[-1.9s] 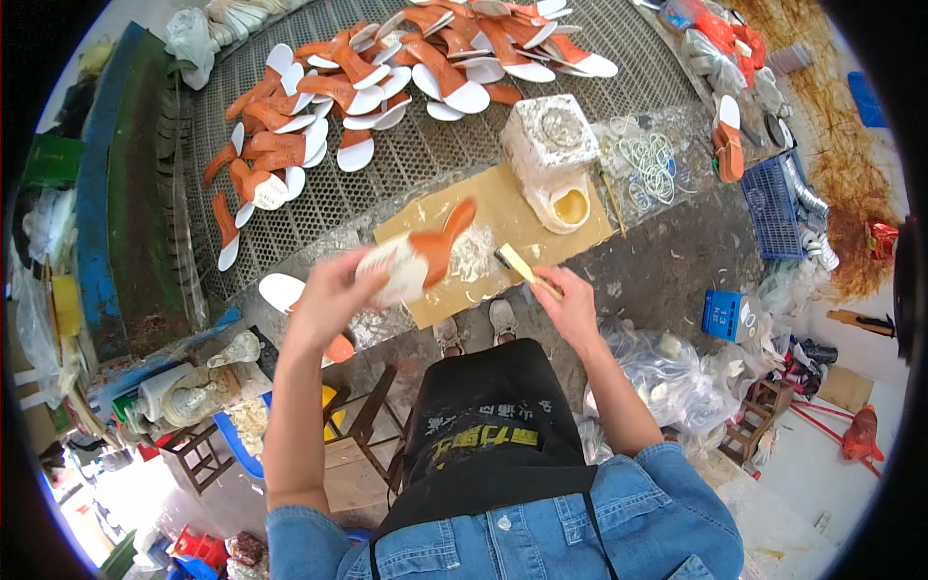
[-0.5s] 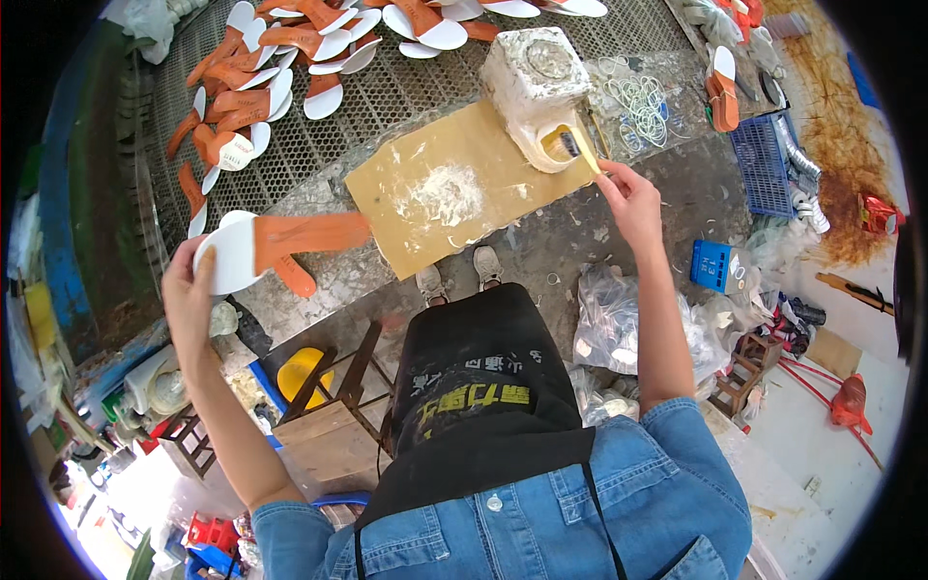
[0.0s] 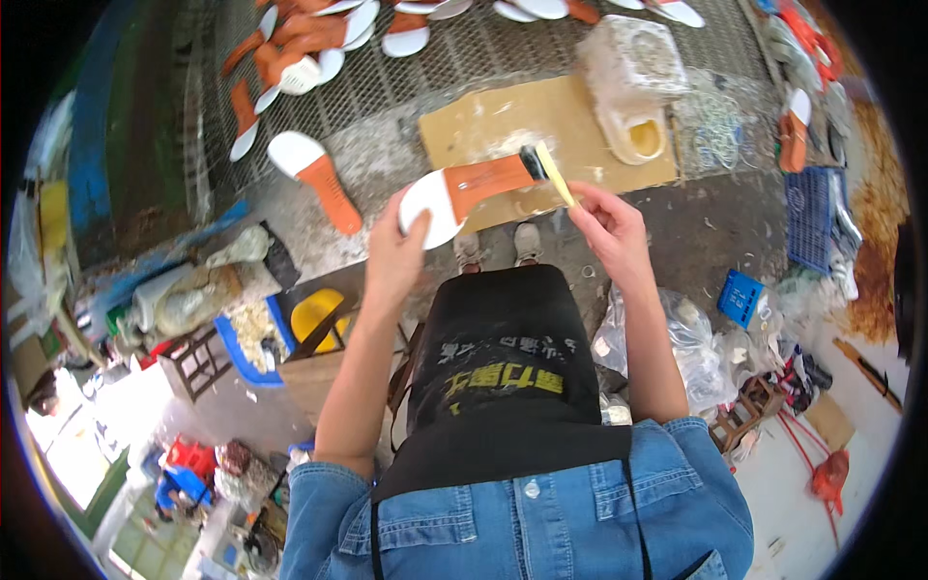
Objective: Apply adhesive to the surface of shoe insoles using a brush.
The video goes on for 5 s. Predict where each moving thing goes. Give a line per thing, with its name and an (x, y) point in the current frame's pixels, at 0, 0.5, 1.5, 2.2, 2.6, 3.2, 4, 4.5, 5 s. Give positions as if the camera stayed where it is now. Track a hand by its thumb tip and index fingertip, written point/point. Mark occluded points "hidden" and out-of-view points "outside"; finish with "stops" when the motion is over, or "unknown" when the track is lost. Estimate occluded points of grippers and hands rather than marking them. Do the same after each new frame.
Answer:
yellow-handled glue brush: (552, 174) (473, 184) (559, 194) (517, 212) (498, 244) (659, 164) (508, 163) (533, 170) (520, 189)
orange and white insole: (464, 193) (467, 201) (461, 194) (471, 184) (468, 185) (491, 190) (480, 197) (463, 206) (460, 210)
left hand: (419, 214)/(414, 192) (436, 230)/(424, 196) (420, 226)/(412, 195) (431, 219)/(424, 186) (430, 217)/(421, 187) (452, 249)/(448, 206) (438, 202)/(442, 188) (421, 216)/(425, 202) (416, 221)/(421, 208)
right hand: (566, 216)/(563, 196) (495, 208)/(491, 182) (564, 217)/(566, 201) (542, 226)/(543, 204) (524, 260)/(514, 240) (665, 188)/(671, 169) (543, 187)/(535, 162) (557, 183)/(558, 167) (550, 200)/(546, 185)

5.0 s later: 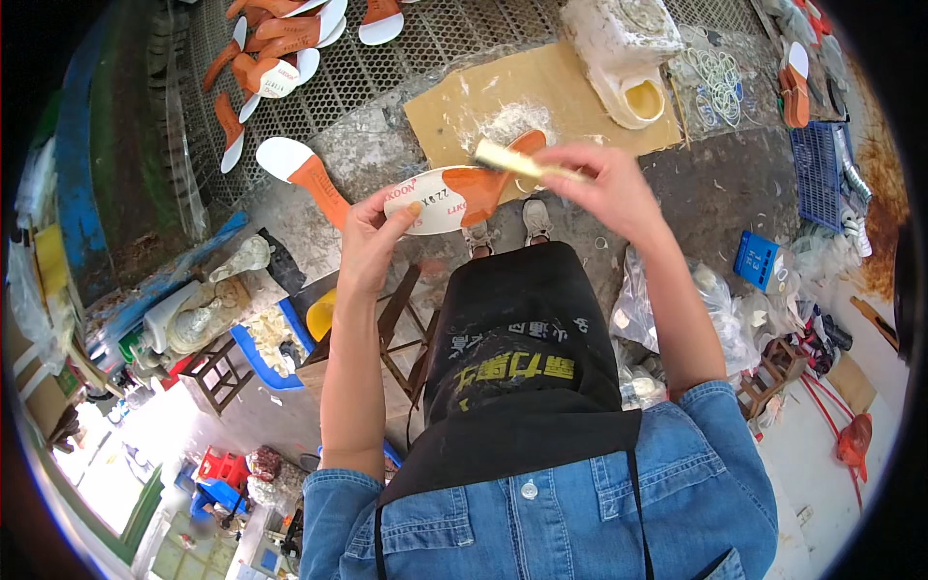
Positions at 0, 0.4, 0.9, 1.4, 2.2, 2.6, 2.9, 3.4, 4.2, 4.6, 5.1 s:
yellow-handled glue brush: (522, 164) (557, 199) (535, 199) (556, 131) (561, 150) (544, 182) (563, 138) (598, 143) (654, 117) (660, 125) (513, 138)
orange and white insole: (461, 191) (463, 174) (471, 193) (474, 194) (472, 191) (470, 193) (470, 191) (469, 88) outside stops
orange and white insole: (304, 175) (304, 175) (304, 175) (304, 175) (304, 175) (304, 175) (304, 175) (304, 175) (309, 188) (380, 156) (480, 161)
left hand: (415, 208)/(419, 194) (422, 224)/(422, 203) (428, 243)/(431, 225) (425, 244)/(431, 228) (425, 239)/(429, 216) (427, 247)/(435, 228) (425, 244)/(435, 226) (424, 107)/(433, 79) (271, 169)/(251, 162) (302, 177)/(300, 148) (439, 201)/(429, 176)
right hand: (556, 173)/(550, 157) (572, 223)/(573, 198) (559, 221)/(559, 199) (573, 160)/(575, 144) (576, 182)/(578, 163) (565, 198)/(565, 176) (578, 167)/(580, 148) (608, 172)/(612, 156) (657, 164)/(660, 147) (675, 148)/(678, 129) (542, 172)/(538, 145)

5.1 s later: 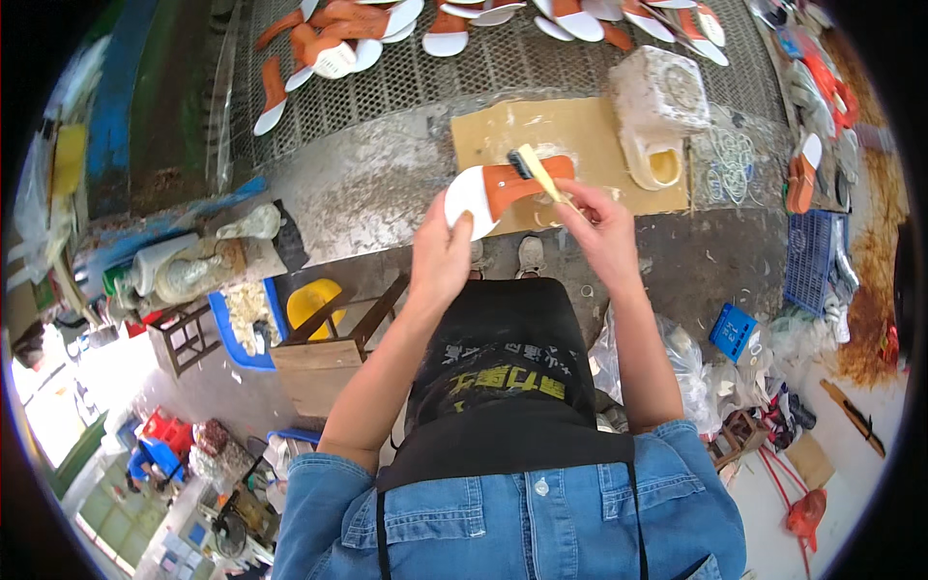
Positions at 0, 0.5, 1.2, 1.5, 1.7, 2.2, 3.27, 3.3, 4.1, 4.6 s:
yellow-handled glue brush: (539, 174) (513, 182) (550, 224) (585, 194) (517, 177) (555, 209) (667, 186) (669, 187) (558, 175) (576, 162)
orange and white insole: (505, 188) (496, 198) (494, 194) (492, 195) (490, 196) (497, 190) (523, 192) (516, 192) (502, 201) (499, 202)
left hand: (462, 216)/(456, 191) (468, 231)/(462, 193) (452, 223)/(446, 195) (445, 226)/(443, 198) (448, 227)/(444, 196) (456, 223)/(450, 190) (460, 221)/(463, 198) (454, 211)/(459, 196) (469, 207)/(475, 192) (456, 211)/(461, 199)
right hand: (558, 210)/(559, 185) (531, 203)/(531, 179) (557, 251)/(562, 230) (591, 213)/(595, 197) (545, 203)/(545, 181) (565, 236)/(569, 215) (682, 213)/(686, 198) (679, 214)/(683, 198) (582, 195)/(580, 172) (589, 183)/(588, 163)

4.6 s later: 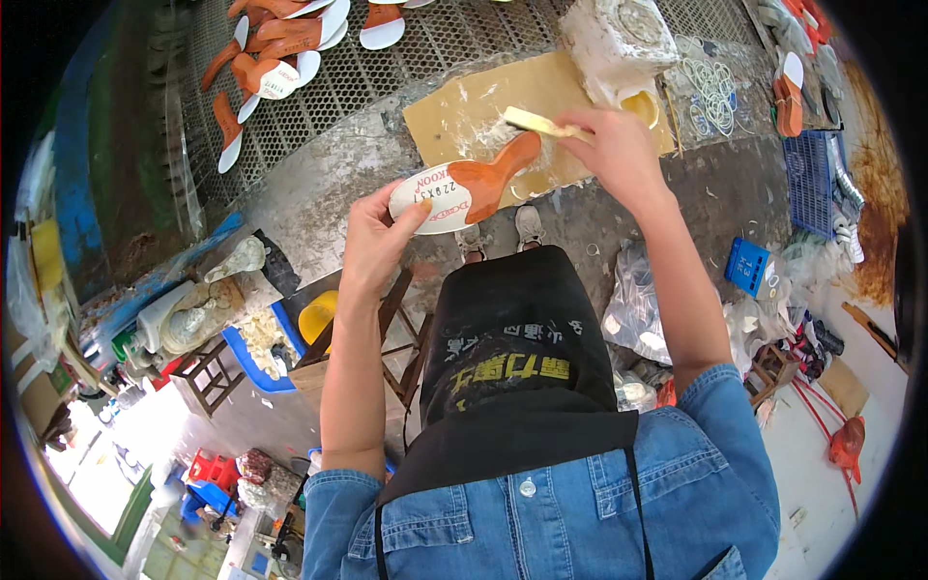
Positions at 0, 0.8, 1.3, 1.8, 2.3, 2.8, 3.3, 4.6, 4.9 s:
yellow-handled glue brush: (544, 126) (548, 193) (549, 169) (552, 130) (516, 214) (551, 149) (544, 199) (525, 230) (590, 181)
left hand: (424, 205)/(429, 191) (424, 231)/(427, 214) (414, 243)/(422, 229) (416, 232)/(418, 209) (417, 245)/(428, 227) (412, 245)/(428, 228) (423, 234)/(431, 218) (419, 224)/(424, 205) (420, 217)/(426, 196)
right hand: (562, 145)/(558, 125) (557, 222)/(559, 200) (562, 189)/(566, 170) (569, 157)/(563, 137) (540, 225)/(538, 203) (563, 181)/(566, 164) (555, 234)/(555, 208) (548, 246)/(546, 222) (600, 211)/(606, 190)

